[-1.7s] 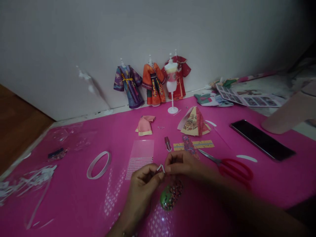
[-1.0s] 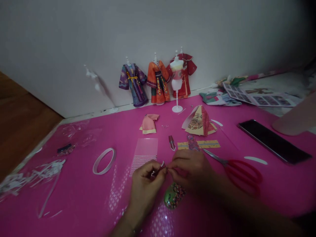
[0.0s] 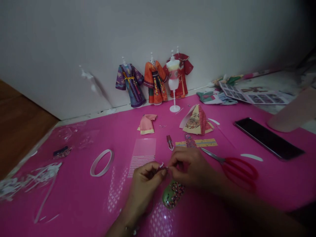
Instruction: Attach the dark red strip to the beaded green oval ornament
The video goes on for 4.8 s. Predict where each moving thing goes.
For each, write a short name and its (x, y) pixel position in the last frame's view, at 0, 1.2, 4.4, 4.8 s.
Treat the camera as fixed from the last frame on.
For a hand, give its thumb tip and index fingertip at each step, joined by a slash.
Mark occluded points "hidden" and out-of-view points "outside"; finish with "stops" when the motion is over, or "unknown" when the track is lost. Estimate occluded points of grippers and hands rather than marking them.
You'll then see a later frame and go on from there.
dark red strip with white tip: (160, 169) (160, 168) (181, 188) (179, 188)
left hand: (166, 172)/(164, 178) (165, 172)/(164, 175) (187, 202)/(182, 202) (183, 197)/(178, 199)

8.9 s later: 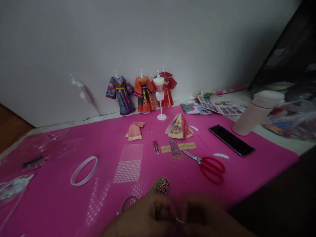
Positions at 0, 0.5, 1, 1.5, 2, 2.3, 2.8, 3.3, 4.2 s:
dark red strip with white tip: (178, 222) (179, 221) (178, 224) (198, 197) (174, 175) (171, 173) (175, 181) stops
left hand: (170, 235)/(173, 228) (170, 232)/(170, 226) (170, 234)/(171, 229) (164, 183)/(164, 185) (160, 188)/(165, 189) (157, 181)/(160, 179) (169, 192)/(178, 184) (164, 184)/(173, 177) (129, 160)/(127, 157)
right hand: outside/(186, 224) outside/(185, 225) (181, 229)/(182, 223) (196, 197)/(203, 202) (177, 173)/(177, 176) (167, 173)/(177, 178) (186, 186)/(180, 186) (198, 190)/(184, 179) (179, 176)/(168, 173)

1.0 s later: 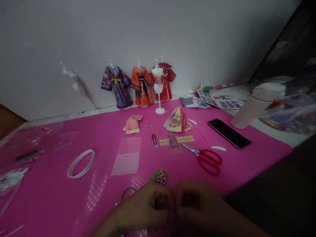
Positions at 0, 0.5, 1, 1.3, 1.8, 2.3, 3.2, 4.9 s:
dark red strip with white tip: (175, 212) (195, 187) (172, 167) (168, 165) (172, 172) stops
left hand: (167, 222)/(169, 217) (162, 174)/(162, 176) (158, 179)/(163, 180) (155, 172)/(158, 171) (167, 183)/(176, 175) (162, 176)/(171, 168) (127, 152)/(124, 149) (134, 154)/(131, 149)
right hand: (178, 217)/(179, 211) (193, 187)/(200, 191) (175, 165)/(175, 168) (165, 165)/(174, 170) (183, 177)/(178, 177) (195, 181)/(182, 171) (176, 168)/(166, 165) (202, 160)/(201, 153)

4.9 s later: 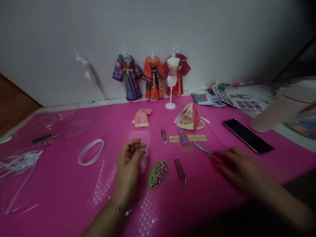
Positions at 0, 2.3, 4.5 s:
beaded green oval ornament: (157, 174) (165, 164) (163, 162)
red-handled scissors: (215, 157) (221, 167) (187, 168)
left hand: (144, 148)/(141, 142) (159, 172)/(167, 153) (158, 167)/(163, 149)
right hand: (216, 161)/(213, 154) (221, 169)/(212, 163) (192, 167)/(186, 168)

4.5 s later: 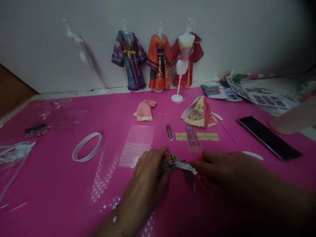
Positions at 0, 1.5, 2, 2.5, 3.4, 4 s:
red-handled scissors: (199, 174) hidden hidden (198, 174) (220, 184) (242, 210)
left hand: (162, 169)/(168, 149) (163, 168)/(168, 149) (165, 168)/(168, 148) (164, 168)/(168, 149) (163, 168)/(172, 156) (179, 186)/(195, 187)

